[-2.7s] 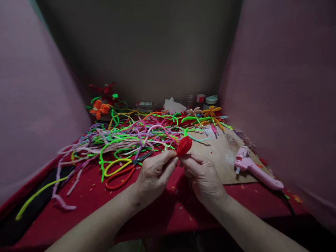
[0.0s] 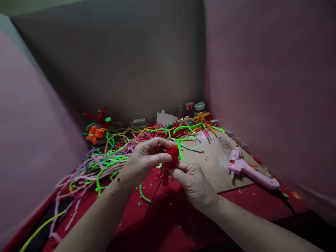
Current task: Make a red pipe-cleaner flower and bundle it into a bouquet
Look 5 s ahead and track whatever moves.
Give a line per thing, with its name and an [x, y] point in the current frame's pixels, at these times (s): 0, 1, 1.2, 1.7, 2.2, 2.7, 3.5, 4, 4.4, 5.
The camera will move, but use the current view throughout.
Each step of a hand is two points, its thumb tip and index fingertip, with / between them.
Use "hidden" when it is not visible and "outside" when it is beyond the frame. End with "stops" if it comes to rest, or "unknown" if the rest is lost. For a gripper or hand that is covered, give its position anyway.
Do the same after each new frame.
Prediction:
red pipe-cleaner flower: [172, 157] [169, 159] [171, 155] [181, 148] [183, 149] [173, 145] [183, 157] [186, 158] stops
left hand: [173, 157]/[172, 149] [172, 166]/[180, 153] [172, 151]/[176, 136] [175, 165]/[177, 150] [174, 162]/[176, 164] [170, 157]/[169, 161] [174, 169]/[178, 172] [180, 171]/[181, 177] [178, 165]/[175, 175] [178, 167]/[178, 177]
right hand: [169, 169]/[162, 173] [167, 176]/[165, 183] [169, 168]/[167, 173] [177, 157]/[178, 164] [179, 159]/[175, 163] [178, 163]/[173, 161] [179, 165]/[180, 166] [179, 166]/[180, 161] [178, 168]/[176, 164] [179, 169]/[178, 166]

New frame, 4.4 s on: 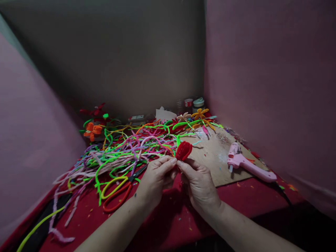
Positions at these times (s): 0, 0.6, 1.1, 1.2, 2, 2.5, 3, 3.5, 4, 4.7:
small spool of thread: hidden hidden [188, 179] [187, 180] [196, 175] [196, 175] [191, 176] [189, 178] hidden hidden
left hand: [177, 160]/[175, 170] [178, 161]/[177, 171] [177, 170]/[179, 168] [177, 171]/[180, 171] [175, 162]/[175, 171] [178, 162]/[183, 164] [181, 168]/[184, 169] [177, 162]/[176, 169] [181, 162]/[178, 170] [181, 163]/[178, 177]
right hand: [178, 162]/[176, 159] [179, 163]/[178, 161] [179, 162]/[179, 159] [178, 163]/[179, 161] [184, 163]/[180, 161] [189, 161]/[188, 158] [184, 161]/[183, 159] [182, 166]/[180, 169] [182, 163]/[185, 165] [179, 162]/[180, 162]

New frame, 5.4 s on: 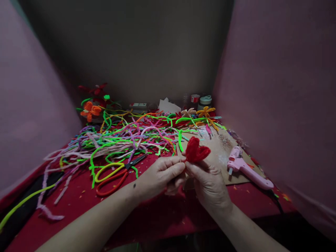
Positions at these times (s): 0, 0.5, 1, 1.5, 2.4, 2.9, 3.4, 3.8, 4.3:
red pipe-cleaner flower: [195, 152] [193, 152] [189, 151] [189, 149] [180, 147] [165, 158] [171, 155] [180, 137] [181, 142]
left hand: [188, 167]/[185, 176] [179, 171]/[187, 160] [179, 162]/[182, 164] [184, 160]/[180, 167] [175, 156]/[178, 145] [165, 168]/[177, 145] [167, 156]/[179, 148] [178, 158]/[173, 124] [167, 160]/[180, 144]
right hand: [185, 164]/[185, 156] [184, 161]/[183, 164] [186, 162]/[180, 157] [186, 161]/[179, 165] [176, 160]/[167, 157] [164, 175]/[156, 183] [164, 170]/[156, 176] [175, 150]/[167, 144] [174, 154]/[168, 154]

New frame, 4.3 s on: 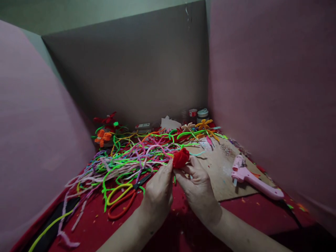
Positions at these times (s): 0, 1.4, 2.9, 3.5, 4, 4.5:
red pipe-cleaner flower: [180, 159] [178, 163] [179, 162] [172, 158] [161, 154] [163, 152]
left hand: [170, 177]/[178, 161] [175, 173]/[173, 179] [173, 174]/[172, 184] [164, 158]/[165, 148] [160, 153]/[163, 145] [163, 150]/[165, 150]
right hand: [175, 171]/[170, 171] [178, 176]/[170, 172] [175, 176]/[170, 173] [171, 168]/[164, 164] [160, 168]/[150, 171] [165, 165]/[158, 168]

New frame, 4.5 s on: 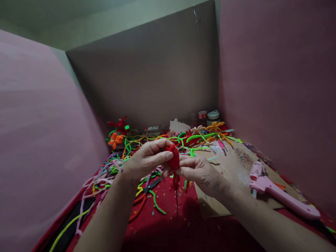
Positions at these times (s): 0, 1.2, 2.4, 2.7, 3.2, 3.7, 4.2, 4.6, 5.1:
red pipe-cleaner flower: [174, 157] [186, 149] [189, 151] [189, 151] [187, 151] [188, 151] [187, 151] [190, 150] [193, 150]
left hand: [173, 156]/[175, 155] [176, 142]/[180, 141] [185, 160]/[182, 163] [185, 162]/[184, 168] [185, 164]/[185, 169] [186, 168]/[187, 171] [186, 168]/[186, 174] [187, 168]/[188, 170] [188, 167]/[189, 175]
right hand: [177, 172]/[169, 174] [186, 162]/[181, 159] [185, 162]/[181, 162] [186, 162]/[182, 162] [185, 161]/[180, 160] [185, 161]/[180, 159] [186, 165]/[182, 166] [186, 161]/[182, 160] [187, 160]/[181, 161]

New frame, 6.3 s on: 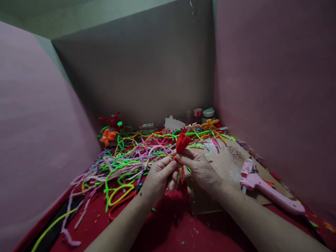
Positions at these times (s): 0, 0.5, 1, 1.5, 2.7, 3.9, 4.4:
red pipe-cleaner flower: [182, 144] [170, 153] [170, 157] [169, 161] [159, 172] stops
left hand: [178, 161]/[179, 169] [163, 156]/[161, 141] [166, 159]/[169, 163] [169, 162]/[171, 148] [156, 182]/[154, 169] [163, 178]/[167, 175] [162, 179]/[159, 153]
right hand: [177, 157]/[174, 153] [171, 168]/[162, 168] [174, 172]/[174, 180] [173, 177]/[172, 183] [171, 175]/[170, 174] stops

